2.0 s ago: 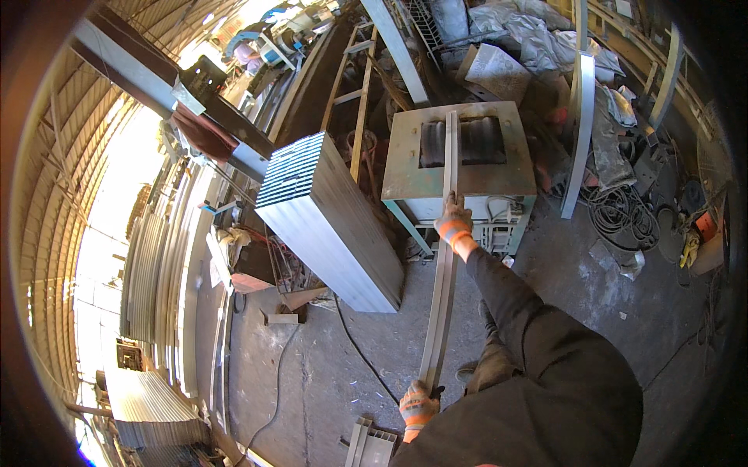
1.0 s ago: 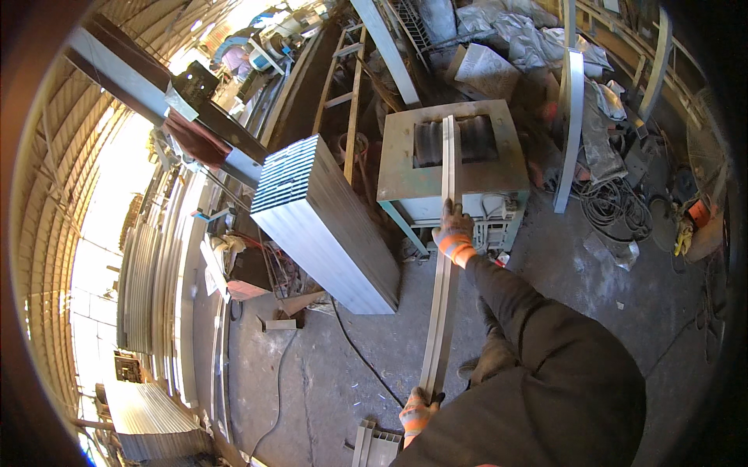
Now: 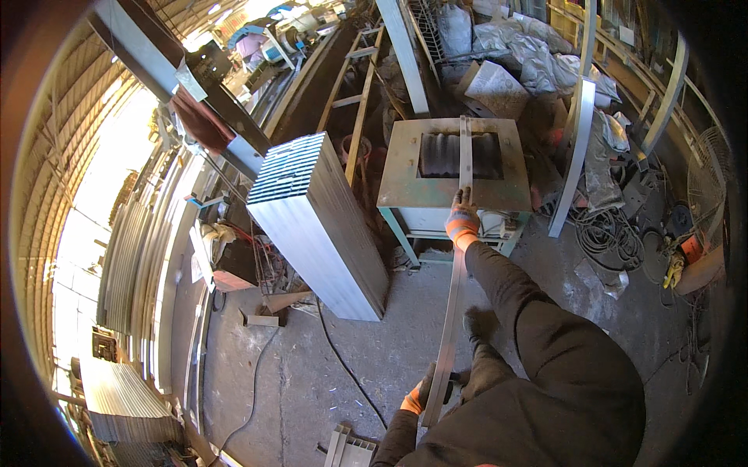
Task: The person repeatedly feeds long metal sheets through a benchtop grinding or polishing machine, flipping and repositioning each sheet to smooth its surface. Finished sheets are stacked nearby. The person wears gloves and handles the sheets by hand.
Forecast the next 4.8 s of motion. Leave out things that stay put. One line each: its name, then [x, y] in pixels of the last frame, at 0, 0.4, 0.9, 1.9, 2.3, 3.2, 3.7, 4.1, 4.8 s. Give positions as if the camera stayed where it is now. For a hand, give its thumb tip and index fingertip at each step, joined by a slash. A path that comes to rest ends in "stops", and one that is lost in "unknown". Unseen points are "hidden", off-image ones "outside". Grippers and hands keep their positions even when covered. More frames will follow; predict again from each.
long aluminium profile: [457, 274] [440, 299] [261, 412] [447, 210] [463, 186] [441, 297] [442, 222] [452, 159] [446, 272]
left hand: [431, 368]/[447, 382] [402, 418]/[399, 415] unknown
right hand: [455, 212]/[462, 189] [442, 277]/[446, 248] [294, 401]/[281, 396] [441, 174]/[448, 161] [451, 135]/[454, 129] [433, 258]/[440, 236] [437, 189]/[444, 173] [448, 129]/[454, 123] [441, 230]/[449, 211]

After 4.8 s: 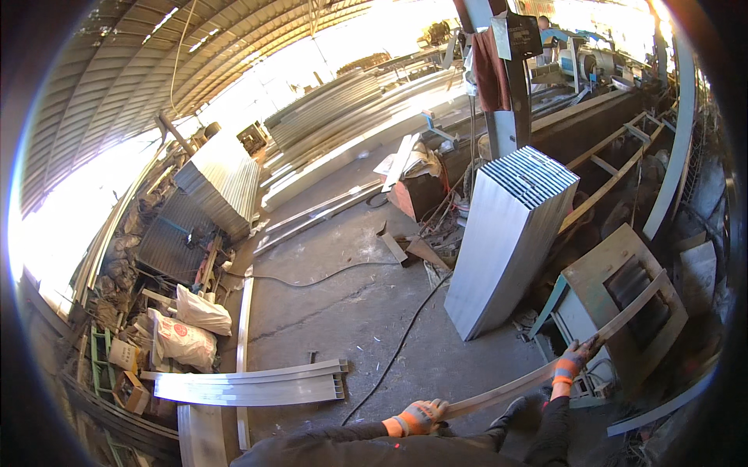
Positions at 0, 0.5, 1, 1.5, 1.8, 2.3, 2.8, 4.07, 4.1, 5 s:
long aluminium profile: [549, 371] [552, 371] [633, 309] [595, 348] [535, 384] [565, 359] [631, 308] [460, 404] [460, 404] [455, 399]
left hand: [442, 424]/[446, 405] [441, 412]/[440, 411] [591, 338]/[575, 343] [530, 382]/[514, 386] [443, 417]/[432, 415] [463, 419]/[467, 397] [564, 362]/[568, 341] [364, 432]/[365, 419] [362, 429]/[365, 417] [363, 448]/[371, 427]
right hand: [579, 340]/[596, 334] [581, 355]/[600, 351] [647, 272]/[654, 272] [617, 311]/[627, 302] [563, 353]/[576, 339] [593, 333]/[608, 322] [648, 284]/[655, 279] [486, 393]/[497, 388] [484, 397]/[495, 389] [501, 379]/[491, 366]

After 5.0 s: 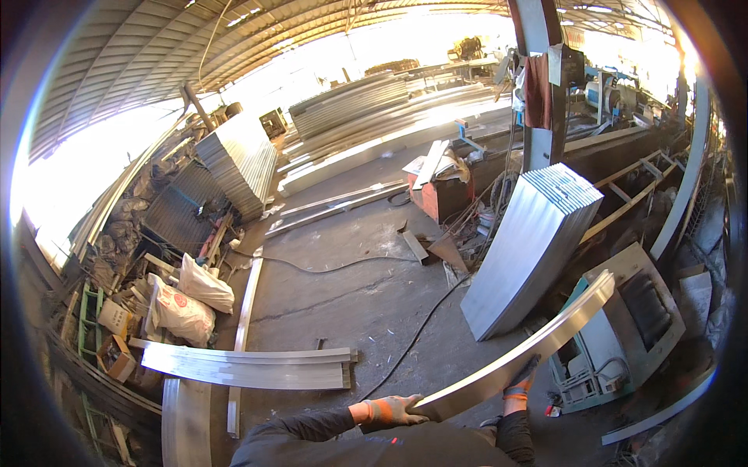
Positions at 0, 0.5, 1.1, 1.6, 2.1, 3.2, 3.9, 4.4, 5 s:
long aluminium profile: [505, 371] [528, 344] [622, 327] [644, 320] [612, 339] [612, 340] [648, 317] [599, 347] [535, 367]
left hand: [422, 420]/[424, 401] [414, 410]/[413, 383] [561, 375]/[562, 357] [615, 341]/[610, 345] [540, 377]/[536, 378] [546, 382]/[532, 382] [615, 341]/[599, 347] [535, 380]/[519, 382] [448, 392]/[432, 385]
right hand: [539, 357]/[529, 347] [536, 324]/[563, 329] [630, 309]/[647, 302] [659, 291]/[666, 282] [622, 317]/[629, 310] [625, 332]/[642, 323] [653, 304]/[658, 296] [614, 325]/[624, 317] [531, 354]/[540, 330]

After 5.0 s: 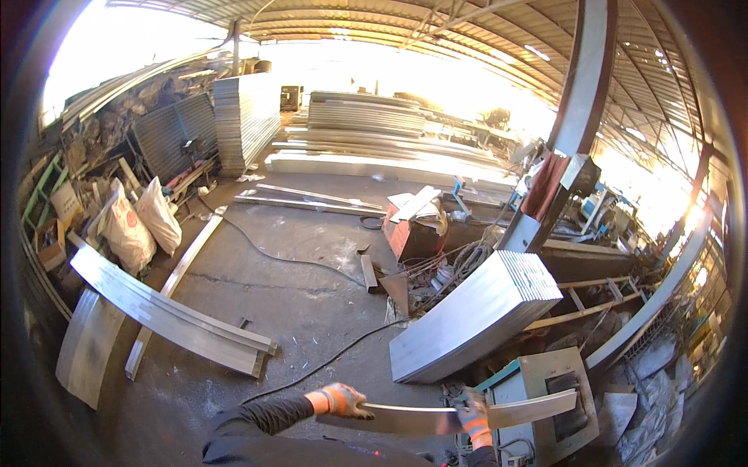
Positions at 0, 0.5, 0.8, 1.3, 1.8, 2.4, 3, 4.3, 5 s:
long aluminium profile: [456, 420] [472, 257] [518, 342] [513, 421] [554, 413] [542, 416] [470, 429] [557, 409] [492, 425]
left hand: [372, 417]/[356, 406] [363, 315]/[346, 265] [360, 400]/[353, 359] [392, 438]/[376, 431] [514, 421]/[496, 420] [498, 421]/[480, 423] [389, 431]/[372, 422] [531, 414]/[514, 414] [419, 429]/[407, 424]
right hand: [454, 408]/[468, 391] [486, 289]/[487, 283] [585, 322]/[573, 304] [547, 409]/[549, 412] [583, 388]/[587, 392] [569, 398]/[579, 396] [505, 410]/[522, 411] [582, 392]/[590, 393] [526, 407]/[541, 409]

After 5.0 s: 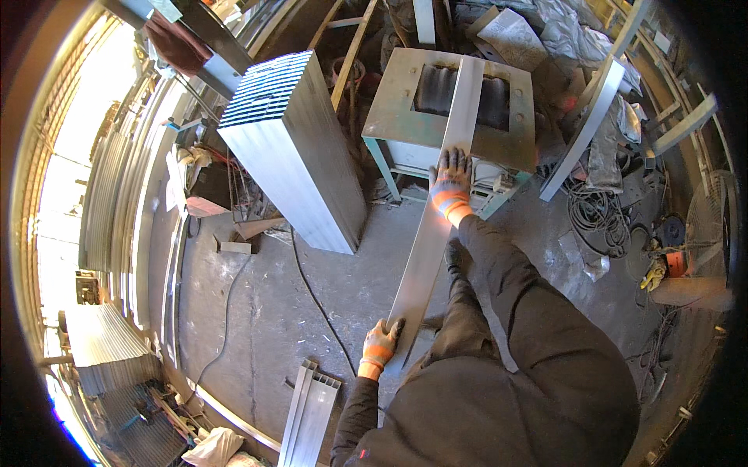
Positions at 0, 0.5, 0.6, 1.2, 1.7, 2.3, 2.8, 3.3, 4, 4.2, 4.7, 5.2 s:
long aluminium profile: [435, 228] [418, 259] [415, 266] [404, 287] [392, 259] [230, 271] [187, 231] [239, 204] [266, 186] stops
left hand: [400, 322]/[390, 325] [374, 380]/[373, 379] [370, 386]/[378, 386] [357, 413]/[360, 401] [388, 403]/[362, 385] [147, 319]/[122, 286] [162, 193]/[141, 190] [237, 191]/[216, 189] [264, 169]/[246, 168] [264, 169]/[244, 167] stops
right hand: [432, 168]/[448, 148] [428, 247]/[453, 221] [429, 258]/[438, 242] [421, 292]/[411, 291] [385, 287]/[380, 279] [296, 322]/[271, 258] [289, 237]/[270, 219] [490, 266]/[508, 263] [456, 347]/[472, 343] [453, 343]/[468, 338] [450, 339]/[464, 333] [448, 337]/[461, 328]

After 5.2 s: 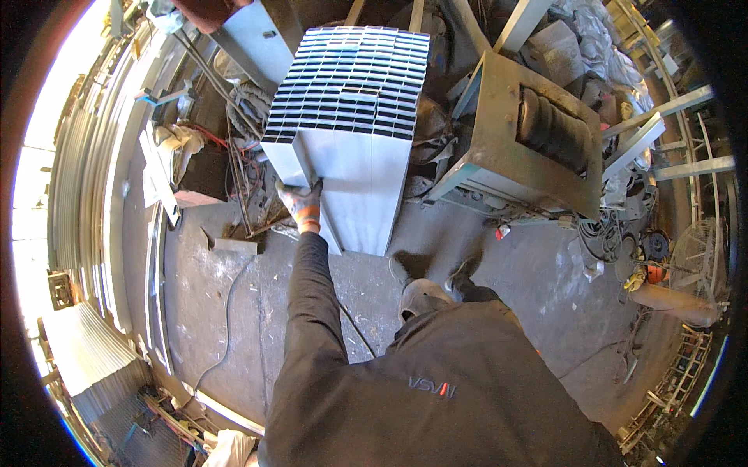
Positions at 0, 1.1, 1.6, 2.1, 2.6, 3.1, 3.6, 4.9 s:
long aluminium profile: [304, 196] [306, 212] stops
long aluminium profile: [633, 147] [633, 147] [633, 147] [628, 154] [640, 165] [646, 222] [658, 289] [544, 282]
left hand: [320, 182]/[281, 179] [511, 274]/[507, 263] [540, 260]/[533, 262] [568, 299]/[557, 293] [559, 293]/[554, 290] [548, 288]/[538, 292] [565, 320]/[548, 308] [485, 403]/[467, 392]
right hand: [510, 352]/[517, 341] [562, 297]/[563, 291] [637, 207]/[644, 198] [651, 122]/[657, 112] [662, 146]/[671, 135] [662, 227]/[671, 219] [668, 309]/[683, 298] [547, 295]/[557, 279]

